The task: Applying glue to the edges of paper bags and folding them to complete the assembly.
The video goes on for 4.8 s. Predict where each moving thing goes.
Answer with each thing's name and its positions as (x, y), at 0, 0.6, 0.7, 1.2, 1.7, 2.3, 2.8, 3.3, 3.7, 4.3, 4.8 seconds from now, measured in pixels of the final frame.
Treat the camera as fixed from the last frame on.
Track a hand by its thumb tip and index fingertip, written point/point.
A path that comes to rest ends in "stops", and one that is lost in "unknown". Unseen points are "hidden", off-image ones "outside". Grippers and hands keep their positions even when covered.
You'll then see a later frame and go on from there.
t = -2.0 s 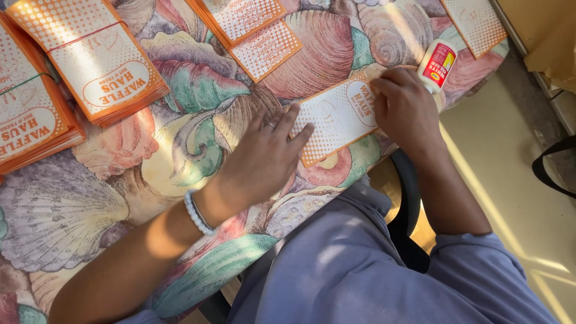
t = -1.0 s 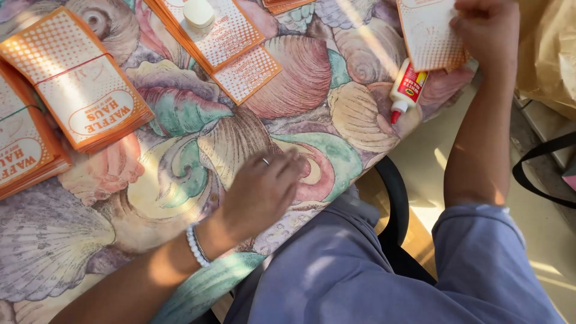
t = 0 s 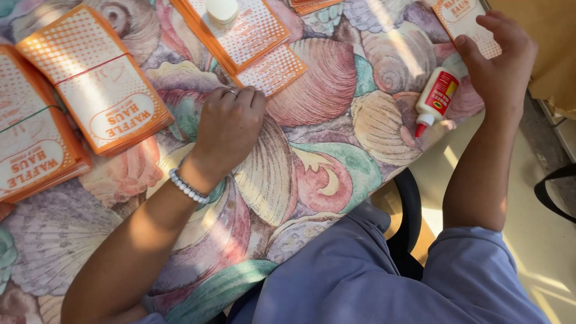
orange and white Waffle Haus paper bag: (269, 72) (282, 85) (283, 88) (319, 84) (322, 123) (325, 113) (323, 114) stops
white glue bottle with red label and nozzle: (436, 97) (436, 97) (436, 97) (436, 97) (436, 97) (436, 97) (431, 95) (401, 131) (376, 161) (372, 179) (397, 150)
left hand: (261, 99)/(256, 110) (284, 106)/(270, 93) (272, 86)/(256, 68) (258, 87)/(251, 84) (312, 143)/(317, 122) (290, 154)/(293, 151) (318, 159)/(328, 126) (307, 169)/(336, 125) (310, 184)/(339, 139) stops
right hand: (461, 38)/(478, 19) (300, 70)/(298, 58) (301, 74)/(298, 71) (359, 96)/(361, 73) (352, 149)/(362, 142) (402, 96)/(421, 77) (418, 100)/(431, 85) unknown

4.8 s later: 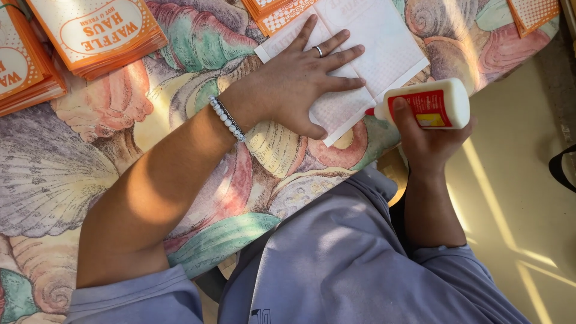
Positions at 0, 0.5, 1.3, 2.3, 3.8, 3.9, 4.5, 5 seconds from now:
orange and white Waffle Haus paper bag: (343, 61) (344, 62) (343, 61) (353, 55) (375, 44) stops
white glue bottle with red label and nozzle: (423, 105) (426, 108) (421, 113) (511, 95) (420, 119) (400, 123) (400, 125) (431, 118)
left hand: (321, 137)/(363, 84) (319, 136)/(363, 84) (320, 135)/(364, 83) (370, 117)/(388, 67) (339, 119)/(374, 87) stops
right hand: (397, 104)/(446, 98) (402, 102)/(437, 96) (406, 102)/(435, 87) (502, 91)/(503, 84) (396, 107)/(419, 117) (379, 112)/(405, 118) (380, 112)/(399, 120) (414, 104)/(432, 115)

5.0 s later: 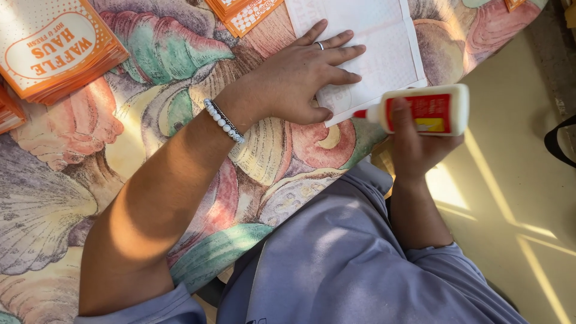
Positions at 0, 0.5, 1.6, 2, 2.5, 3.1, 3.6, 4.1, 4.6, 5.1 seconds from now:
orange and white Waffle Haus paper bag: (356, 38) (356, 42) (357, 41) (353, 40) (355, 40) (358, 51) (365, 85) (351, 86) (363, 90) (383, 105)
white glue bottle with red label and nozzle: (419, 112) (446, 101) (457, 96) (494, 88) (482, 89) (478, 18) (495, 11) stops
left hand: (324, 118)/(359, 81) (321, 119)/(358, 83) (324, 118)/(361, 80) (323, 119)/(359, 81) (322, 118)/(359, 80) (348, 113)/(363, 101) (337, 115)/(357, 116) (343, 124)/(333, 117) (337, 116)/(331, 125) outside/(324, 35)
right hand: (401, 97)/(421, 107) (428, 85)/(440, 106) (446, 79)/(461, 93) (483, 72)/(484, 94) (476, 72)/(478, 88) (483, 0)/(502, 2) (383, 62)/(424, 0) (364, 61)/outside (385, 85)/outside (437, 57)/(423, 26)

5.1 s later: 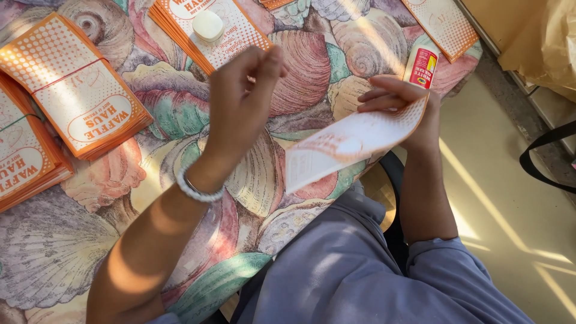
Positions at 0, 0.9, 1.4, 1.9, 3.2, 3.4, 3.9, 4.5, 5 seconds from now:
orange and white Waffle Haus paper bag: (354, 141) (351, 106) (342, 114) (342, 115) (310, 69) (319, 103) (328, 92) (340, 105) (321, 118)
left hand: (287, 69)/(290, 96) (319, 105)/(317, 112) (321, 100)/(315, 77) (321, 103)/(323, 91) (257, 50)/(250, 27) (302, 86)/(294, 73) (283, 68)/(281, 65) (288, 80)/(289, 83) (298, 156)/(295, 121)
right hand: (388, 102)/(375, 80) (442, 81)/(413, 43) (346, 99)/(399, 34) (369, 98)/(438, 46) (332, 110)/(361, 49) (346, 116)/(358, 56) (371, 91)/(409, 51) (389, 72)/(398, 58) (339, 85)/(326, 75)

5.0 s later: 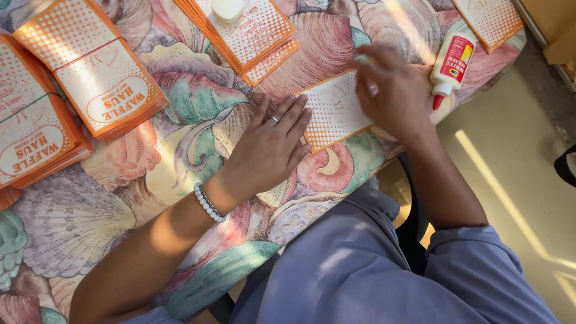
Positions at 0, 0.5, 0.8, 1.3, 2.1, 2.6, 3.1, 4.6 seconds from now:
orange and white Waffle Haus paper bag: (339, 109) (342, 109) (354, 117) (346, 120) (468, 1) (473, 11) (476, 18) (476, 18)
orange and white Waffle Haus paper bag: (272, 62) (272, 62) (272, 62) (272, 62) (272, 62) (272, 62) (272, 62) (316, 92)
left hand: (313, 147)/(312, 110) (309, 145)/(310, 112) (330, 171)/(330, 135) (349, 212)/(357, 180) (276, 118)/(277, 98) (257, 80)/(245, 50) (256, 73)/(235, 51) (301, 113)/(291, 101)
right hand: (361, 73)/(348, 62) (381, 65)/(361, 62) (393, 116)/(419, 92) (373, 124)/(386, 102) (466, 15)/(471, 6) outside/(484, 3) (341, 45)/(330, 8) (342, 134)/(337, 122)

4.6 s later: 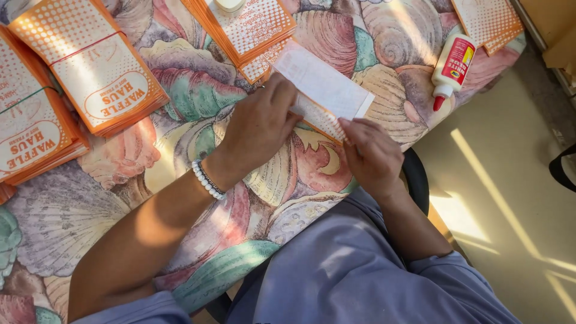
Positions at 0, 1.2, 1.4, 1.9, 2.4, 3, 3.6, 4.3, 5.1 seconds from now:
orange and white Waffle Haus paper bag: (320, 90) (334, 99) (339, 78) (337, 73) (337, 72) (334, 75) stops
white glue bottle with red label and nozzle: (454, 67) (449, 59) (518, 65) (424, 111) (366, 137) (380, 128) (372, 131) (386, 124) (425, 101)
left hand: (303, 112)/(294, 100) (333, 141)/(346, 101) (341, 118)/(353, 77) (321, 136)/(349, 110) (315, 139)/(348, 111) (311, 138)/(348, 111) (313, 138)/(348, 110) (313, 137)/(348, 106) (323, 138)/(350, 107)
right hand: (344, 133)/(340, 121) (429, 74)/(460, 50) (478, 77)/(545, 57) (406, 108)/(432, 98) (341, 135)/(362, 122) (360, 118)/(380, 111) (353, 121)/(381, 109) (373, 114)/(403, 113) (419, 89)/(440, 90)

